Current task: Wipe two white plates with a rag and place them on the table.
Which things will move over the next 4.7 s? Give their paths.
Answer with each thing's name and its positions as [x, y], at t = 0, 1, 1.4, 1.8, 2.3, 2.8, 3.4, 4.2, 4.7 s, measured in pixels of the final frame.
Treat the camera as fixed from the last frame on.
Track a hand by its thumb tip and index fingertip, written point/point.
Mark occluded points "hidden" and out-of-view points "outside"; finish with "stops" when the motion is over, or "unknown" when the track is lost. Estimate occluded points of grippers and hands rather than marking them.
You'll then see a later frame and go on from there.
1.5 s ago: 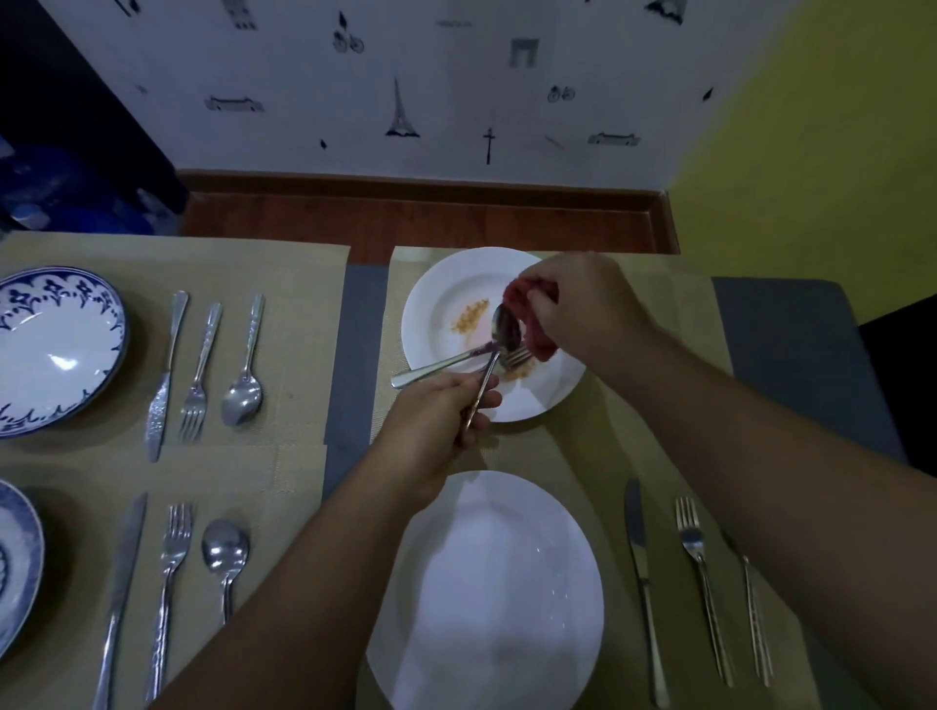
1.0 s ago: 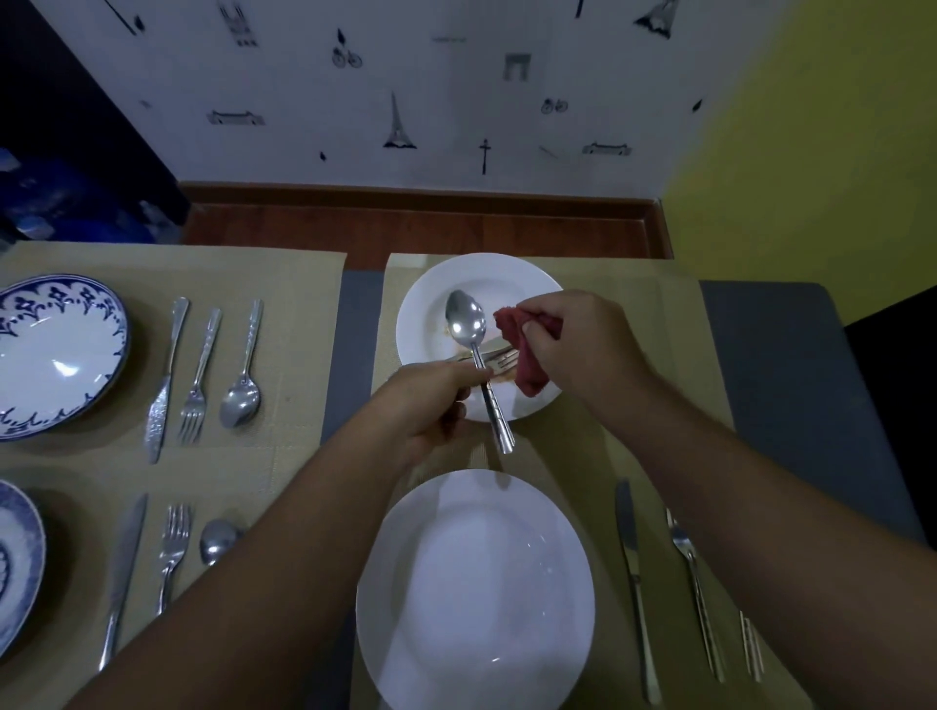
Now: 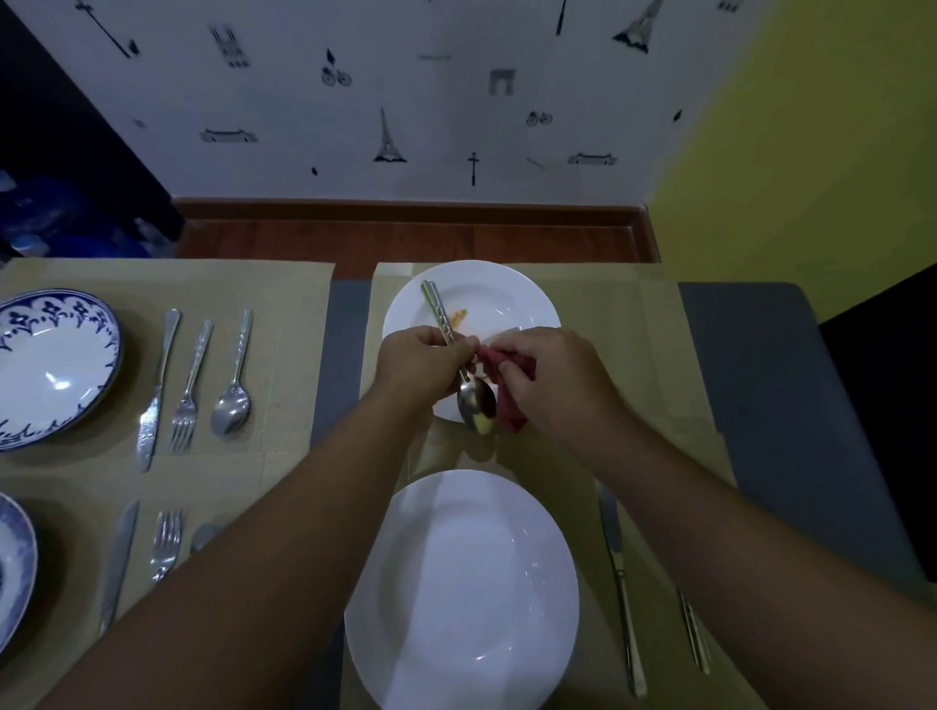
red rag: [507, 386] [544, 394] [662, 394] [702, 386] [664, 374] [546, 335] [511, 347] [463, 363] [508, 324]
silver spoon: [458, 359] [498, 361] [608, 367] [654, 365] [639, 360] stops
silver table knife: [487, 354] [487, 354] [487, 354] [487, 354] [487, 354] [487, 354] [450, 352] [450, 378] [454, 373]
left hand: [470, 339]/[466, 345] [499, 350]/[502, 358] [607, 363]/[599, 361] [652, 359]/[651, 359] [628, 350]/[627, 351] [449, 346]/[438, 329] [440, 363]/[444, 355] [446, 380]/[461, 373] [449, 383]/[463, 378]
right hand: [499, 358]/[487, 342] [544, 367]/[529, 353] [664, 374]/[642, 359] [699, 364]/[688, 357] [672, 385]/[660, 376] [551, 331]/[544, 324] [522, 322]/[505, 307] [468, 401]/[450, 376] [515, 325]/[498, 302]

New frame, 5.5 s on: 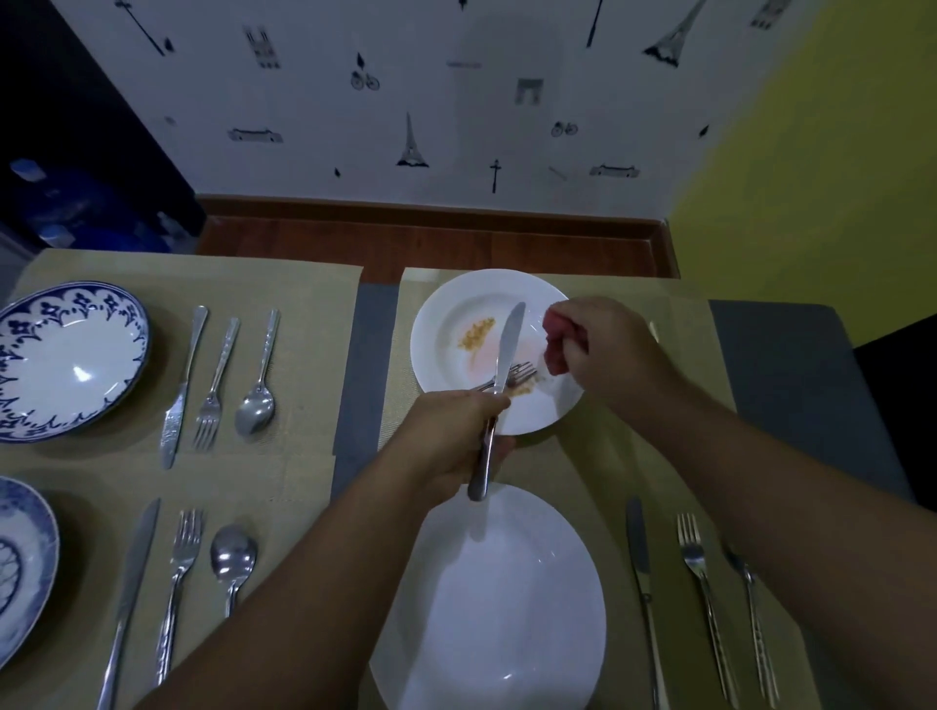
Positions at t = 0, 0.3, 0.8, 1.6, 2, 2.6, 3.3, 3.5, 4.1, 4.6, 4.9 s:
red rag: [559, 340] [549, 364] [597, 374] [697, 442] [695, 452] [660, 436] [548, 407] [529, 408] [497, 393] [510, 378] [526, 352]
silver table knife: [496, 400] [515, 346] [550, 397] [649, 415] [666, 420] [622, 384] [603, 357] stops
silver fork: [483, 388] [483, 388] [483, 388] [483, 388] [483, 388] [483, 388] [483, 388] [474, 397] [481, 423] [485, 427] [473, 415]
left hand: [509, 399]/[509, 404] [509, 346]/[522, 360] [573, 376]/[554, 363] [631, 406]/[636, 397] [648, 452]/[649, 424] [618, 438]/[611, 384] [474, 426]/[472, 390] [470, 408]/[468, 390] [477, 421]/[503, 408] [469, 438]/[494, 425] [468, 427]/[480, 414]
right hand: [572, 336]/[550, 341] [562, 359]/[541, 363] [605, 372]/[586, 362] [712, 443]/[702, 449] [707, 454]/[697, 453] [665, 441]/[656, 436] [553, 409]/[548, 417] [544, 409]/[529, 406] [504, 391]/[487, 395] [512, 373]/[506, 375] [532, 343]/[524, 324]

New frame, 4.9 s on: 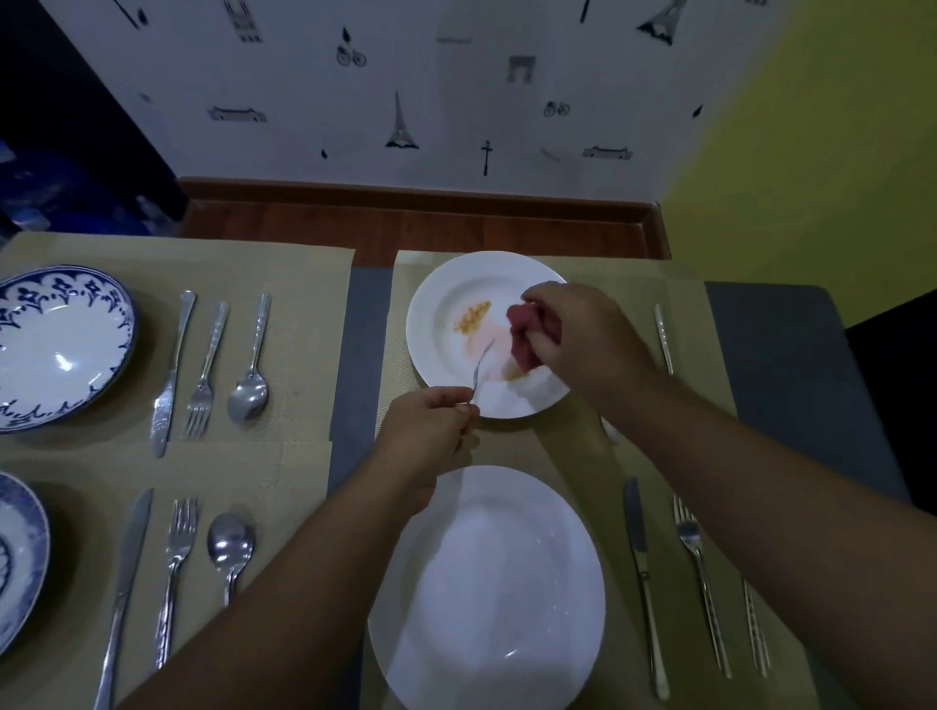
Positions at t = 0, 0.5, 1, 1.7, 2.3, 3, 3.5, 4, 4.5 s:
red rag: [526, 334] [502, 355] [488, 371] [602, 348] [686, 392] [715, 401] [630, 381] [505, 351] [517, 385]
silver fork: [473, 398] [482, 412] [462, 422] [536, 387] [638, 389] [649, 387] stops
white plate: [493, 335] [493, 335] [493, 335] [493, 335] [493, 335] [493, 335] [493, 335] [498, 338] [521, 369]
left hand: [467, 410]/[479, 397] [487, 416]/[496, 396] [474, 416]/[491, 395] [538, 377]/[540, 382] [645, 390]/[629, 377] [647, 372]/[632, 362] [499, 341]/[497, 342] [427, 339]/[421, 344] [444, 368]/[462, 369]
right hand: [531, 325]/[523, 306] [506, 365]/[495, 354] [498, 390]/[482, 382] [608, 336]/[594, 320] [693, 378]/[677, 380] [724, 392]/[706, 380] [635, 363]/[615, 348] [515, 380]/[503, 347] [532, 403]/[525, 401]

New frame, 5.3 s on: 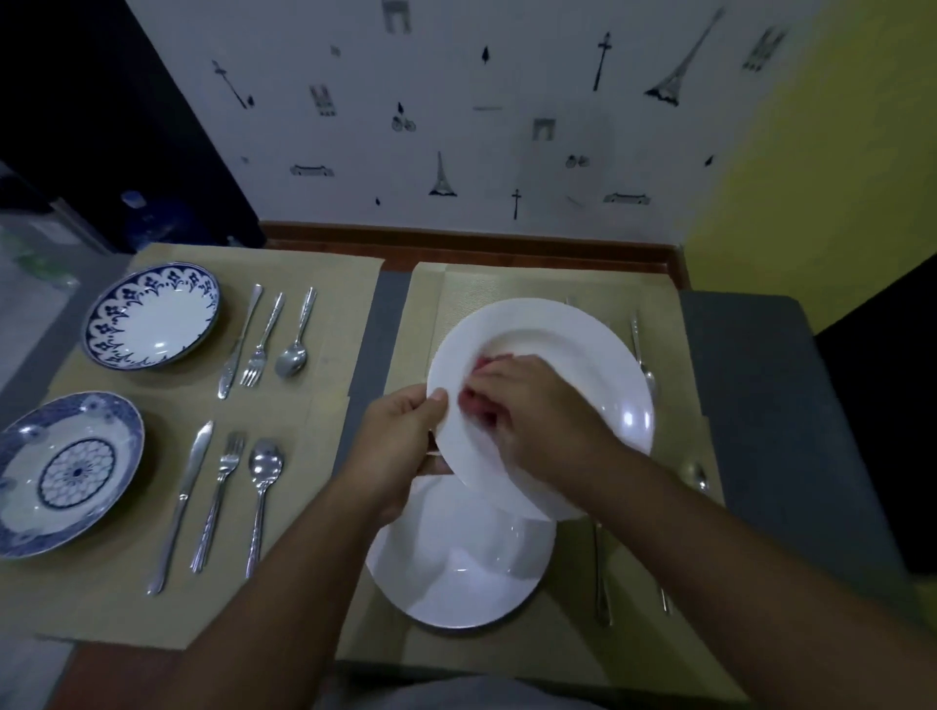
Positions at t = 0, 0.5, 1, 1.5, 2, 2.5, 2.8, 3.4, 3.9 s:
red rag: [483, 388] [442, 401] [431, 442] [432, 386] [444, 387] [474, 472] [479, 446] [435, 485] [427, 473]
white plate: [540, 407] [508, 421] [458, 390] [485, 432] [488, 432] [480, 441] [491, 441] [503, 460] [492, 449]
left hand: [442, 396]/[467, 400] [402, 402]/[426, 411] [358, 399]/[379, 399] [379, 435]/[403, 428] [387, 420]/[411, 420] [389, 420]/[410, 416] [395, 426]/[414, 420] [412, 442]/[430, 443] [405, 431]/[427, 434]
right hand: [473, 405]/[465, 386] [445, 421]/[434, 409] [440, 466]/[423, 459] [434, 407]/[418, 397] [441, 398]/[436, 375] [478, 493]/[463, 480] [505, 438]/[477, 413] [430, 501]/[423, 462] [424, 500]/[415, 476]

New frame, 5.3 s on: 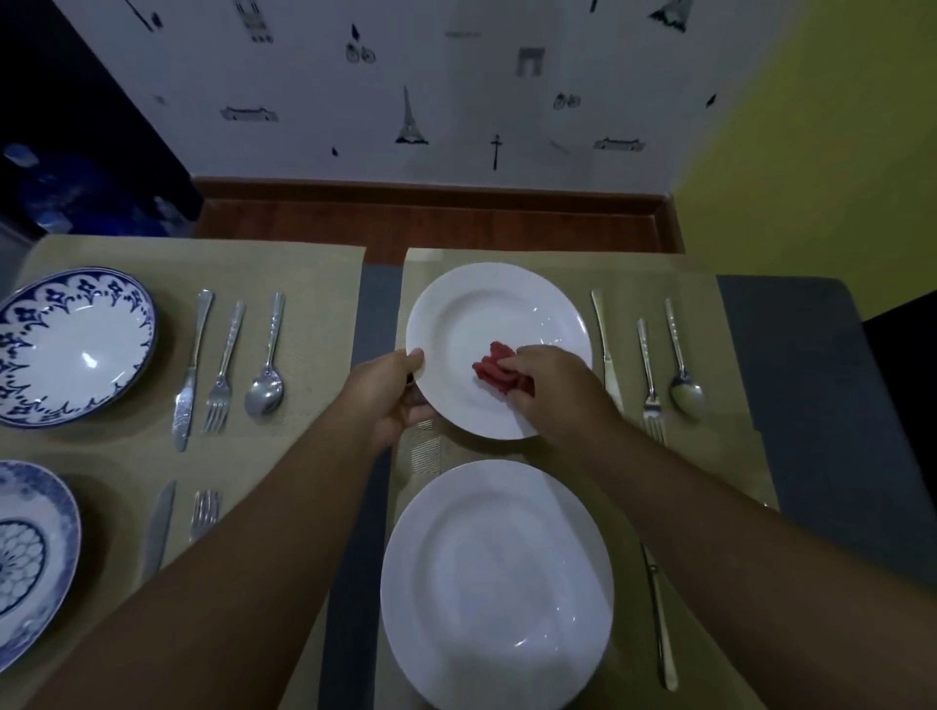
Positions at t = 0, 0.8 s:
red rag: [499, 370] [665, 463]
white plate: [498, 350] [513, 380]
left hand: [424, 359]/[427, 358] [575, 405]/[569, 412]
right hand: [504, 386]/[499, 365] [665, 489]/[662, 436]

